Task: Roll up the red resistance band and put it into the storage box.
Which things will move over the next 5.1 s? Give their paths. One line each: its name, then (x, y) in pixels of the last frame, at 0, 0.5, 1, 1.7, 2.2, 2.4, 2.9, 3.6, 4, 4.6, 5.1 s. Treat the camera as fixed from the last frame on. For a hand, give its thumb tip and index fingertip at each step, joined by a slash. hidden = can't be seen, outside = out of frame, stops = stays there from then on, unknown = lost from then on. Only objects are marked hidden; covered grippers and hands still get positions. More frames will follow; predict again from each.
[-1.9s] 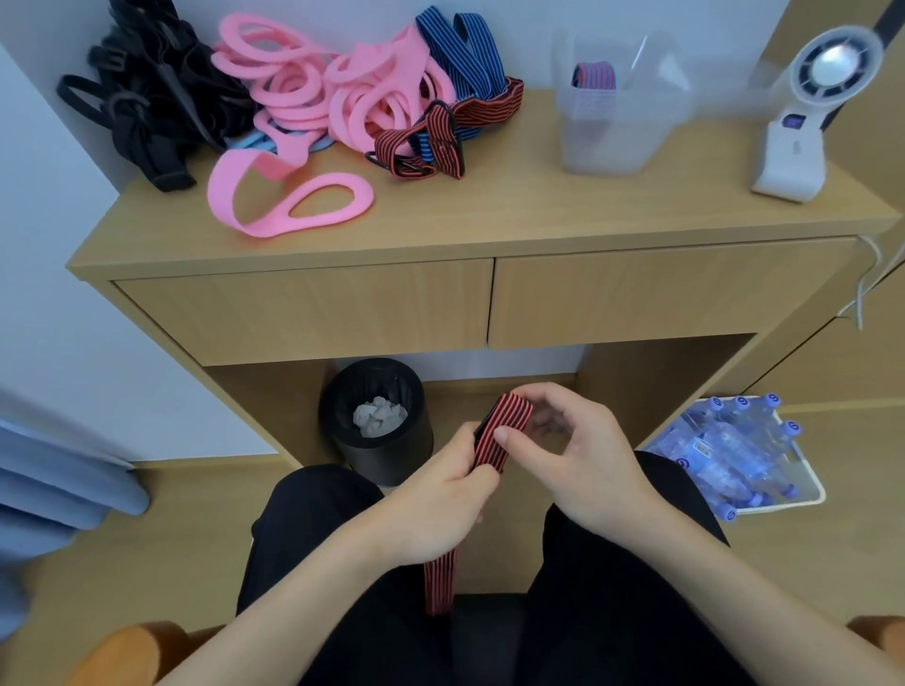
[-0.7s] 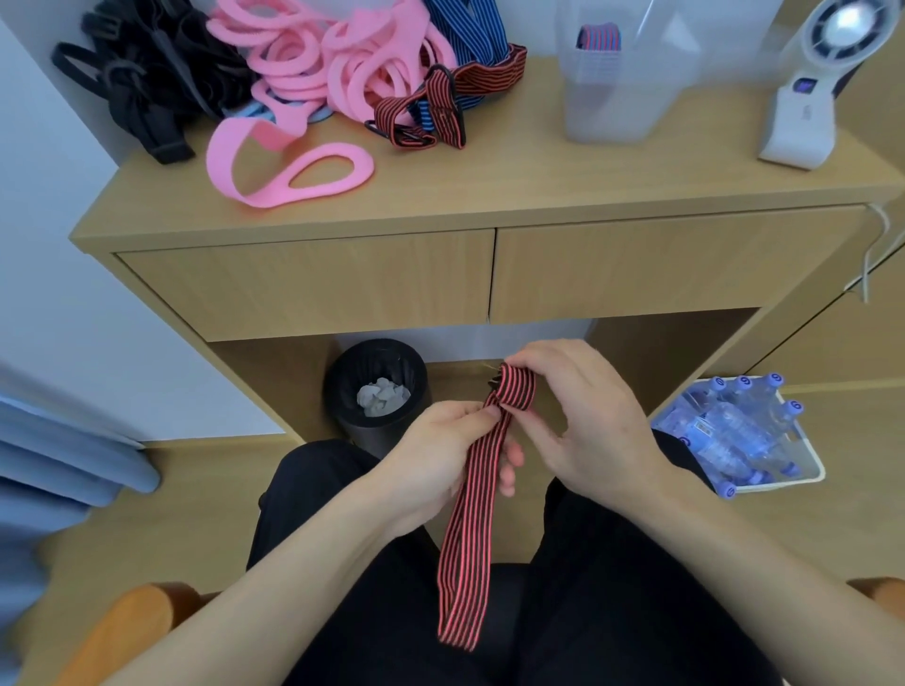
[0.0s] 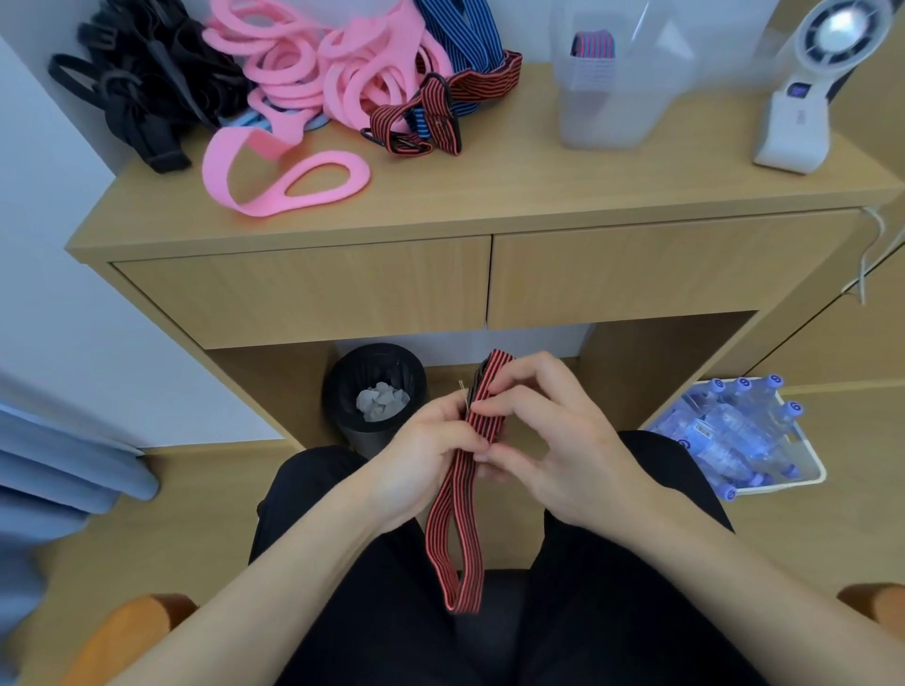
red and black striped resistance band: (464, 464) (481, 425) (497, 409) (469, 430) (488, 428) (505, 403) (573, 255) outside outside (620, 57) (627, 52)
left hand: (491, 450)/(517, 417) (485, 457)/(508, 421) (503, 423)/(514, 431) (474, 400)/(481, 366) (499, 450)/(501, 395) (503, 425)/(503, 410) (549, 311)/(550, 253) outside outside (617, 33)/(614, 33) outside
right hand: (481, 443)/(480, 409) (483, 407)/(477, 395) (508, 389)/(506, 363) (491, 425)/(474, 394) (487, 437)/(485, 392) (504, 418)/(506, 368) (572, 288)/(593, 223) outside (634, 36)/outside (612, 72)/(606, 58) outside

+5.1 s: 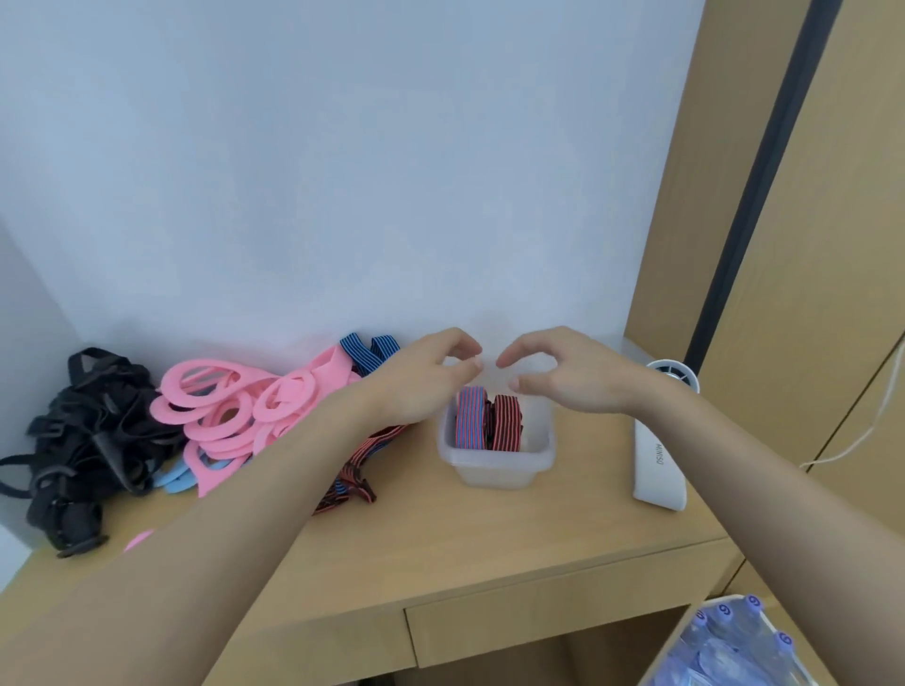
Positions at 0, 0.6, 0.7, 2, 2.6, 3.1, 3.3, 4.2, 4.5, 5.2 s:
red and black striped resistance band: (353, 474) (353, 474) (344, 474) (367, 360) (426, 382) (439, 420) (434, 425) (391, 445) (401, 432) (388, 404)
left hand: (477, 357)/(481, 351) (287, 459)/(305, 434) (302, 496)/(312, 457) (125, 118)/(209, 85) (257, 153)/(227, 123) (342, 183)/(278, 93) (356, 184)/(329, 159) (334, 150)/(367, 169) (279, 83)/(298, 132) (351, 194)/(378, 184)
right hand: (511, 380)/(497, 366) (378, 443)/(348, 428) (369, 454)/(338, 442) (278, 22)/(300, 53) (362, 123)/(316, 178) (365, 164)/(304, 232) (346, 141)/(291, 246) (400, 214)/(369, 271) (388, 197)/(366, 263) (333, 242)/(392, 333)

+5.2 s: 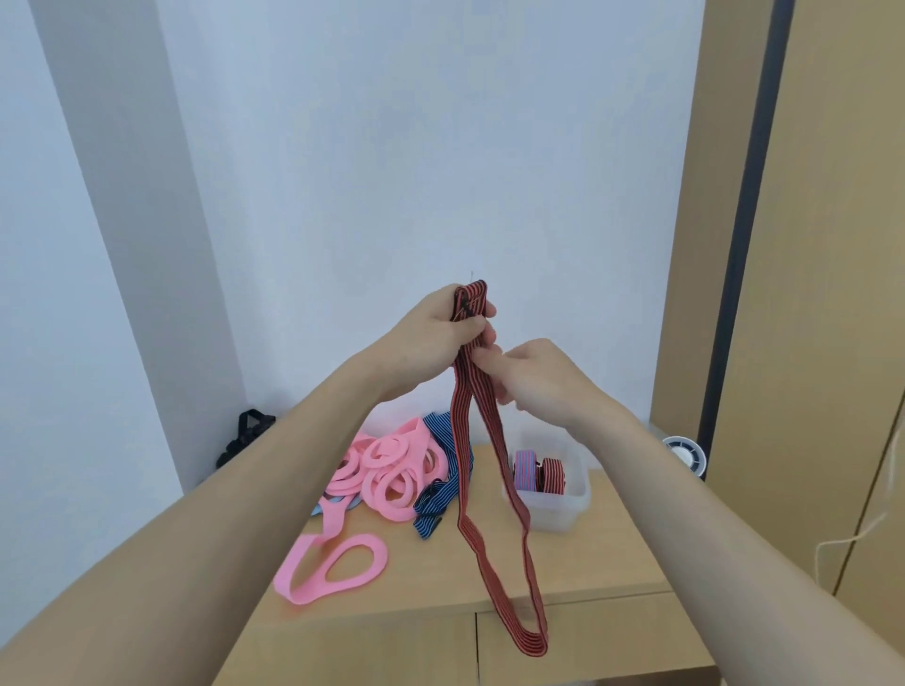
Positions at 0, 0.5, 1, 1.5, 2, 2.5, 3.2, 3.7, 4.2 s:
red and black striped resistance band: (484, 438) (445, 446) (456, 447) (458, 451) (493, 444) (479, 448) (475, 506) (474, 582) outside
left hand: (474, 322)/(488, 318) (472, 350)/(490, 317) (488, 331)/(505, 337) (494, 340)/(504, 350) (489, 331)/(518, 342) (461, 343)/(483, 334) (483, 417)/(518, 406) (474, 499)/(507, 499) (512, 627)/(530, 609)
right hand: (467, 346)/(488, 396) (494, 322)/(487, 303) (506, 299)/(496, 296) (514, 325)/(500, 311) (521, 351)/(496, 323) (487, 383)/(467, 341) (500, 389)/(488, 366) (486, 490)/(472, 469) (517, 622)/(500, 615)

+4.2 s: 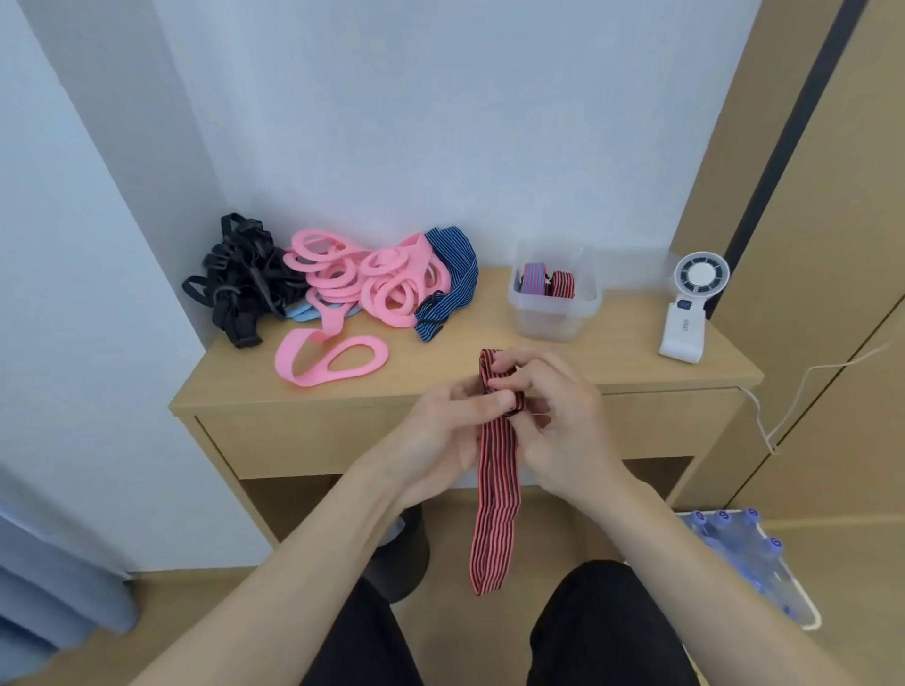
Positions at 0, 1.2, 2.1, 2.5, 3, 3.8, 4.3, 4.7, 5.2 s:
red and black striped resistance band: (496, 460) (488, 561) (462, 582) (489, 566) (501, 543) (489, 557) (468, 565) (486, 573) (503, 547)
left hand: (513, 396)/(531, 386) (496, 562)/(504, 585) (466, 597)/(487, 518) (486, 610)/(491, 508) (504, 580)/(503, 563) (485, 546)/(516, 541) (461, 592)/(496, 512) (478, 599)/(496, 514) (496, 566)/(505, 544)
right hand: (517, 399)/(501, 390) (506, 536)/(506, 508) (471, 605)/(465, 561) (489, 566)/(491, 532) (499, 550)/(499, 508) (491, 563)/(492, 527) (470, 583)/(465, 567) (490, 556)/(490, 533) (497, 545)/(510, 492)

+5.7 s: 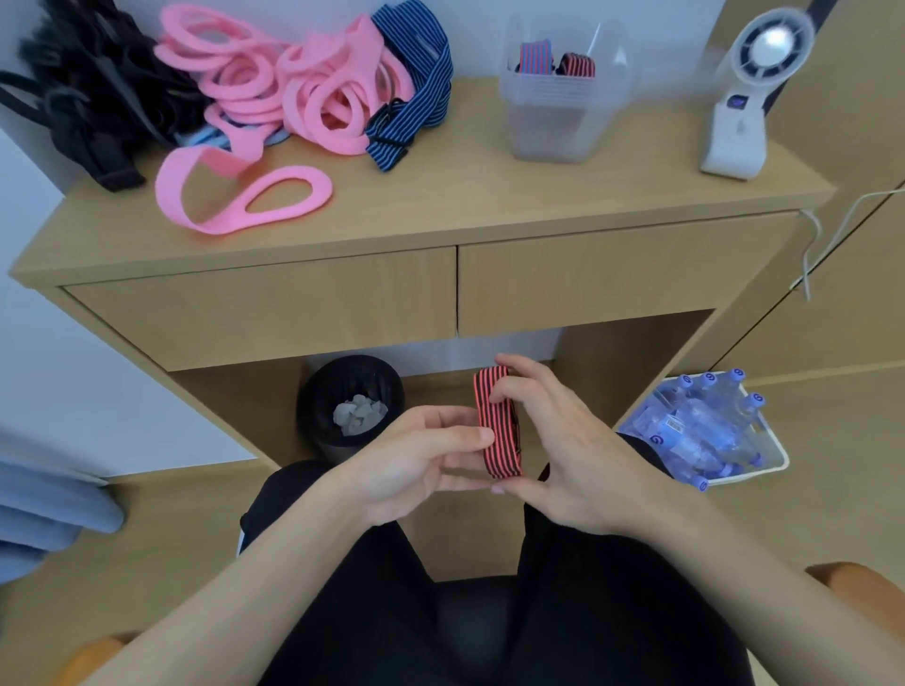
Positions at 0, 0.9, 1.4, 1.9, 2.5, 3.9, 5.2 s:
red and black striped resistance band: (498, 421) (607, 32) outside outside (615, 5) (609, 27) (617, 14)
left hand: (495, 438)/(505, 433) (591, 46)/(603, 77) outside (613, 68)/(600, 66) (597, 87)/(608, 15) (576, 49)/(601, 34) (587, 84)/(598, 46)
right hand: (494, 482)/(489, 393) (590, 125)/outside outside (631, 27)/outside (610, 53)/outside (606, 74)/(617, 4) (610, 68)/outside

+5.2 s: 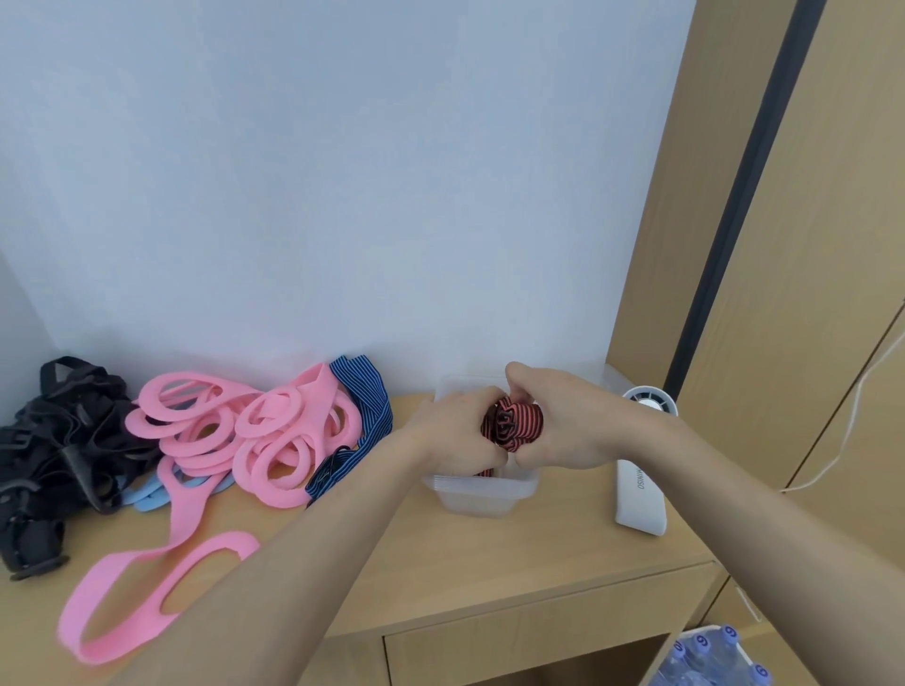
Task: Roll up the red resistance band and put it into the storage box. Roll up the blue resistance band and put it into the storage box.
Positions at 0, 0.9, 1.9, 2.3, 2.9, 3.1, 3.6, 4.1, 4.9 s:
red and black striped resistance band: (513, 423) (506, 450) stops
blue and black striped resistance band: (363, 410) (363, 410) (363, 410) (363, 410) (363, 410) (363, 410) (363, 410) (338, 413) (281, 448)
left hand: (501, 452)/(509, 414) (492, 434)/(512, 438) (498, 428)/(514, 438) (501, 429)/(505, 438) (482, 411)/(492, 390) (434, 408)/(449, 385) (239, 498)/(273, 459) (321, 488)/(315, 474) (237, 182)/(218, 194)
right hand: (514, 462)/(524, 410) (505, 450)/(506, 423) (507, 474)/(511, 437) (500, 466)/(511, 436) (524, 444)/(524, 432) (512, 425)/(509, 417) (357, 470)/(341, 454) (373, 463)/(361, 458) (273, 270)/(271, 264)

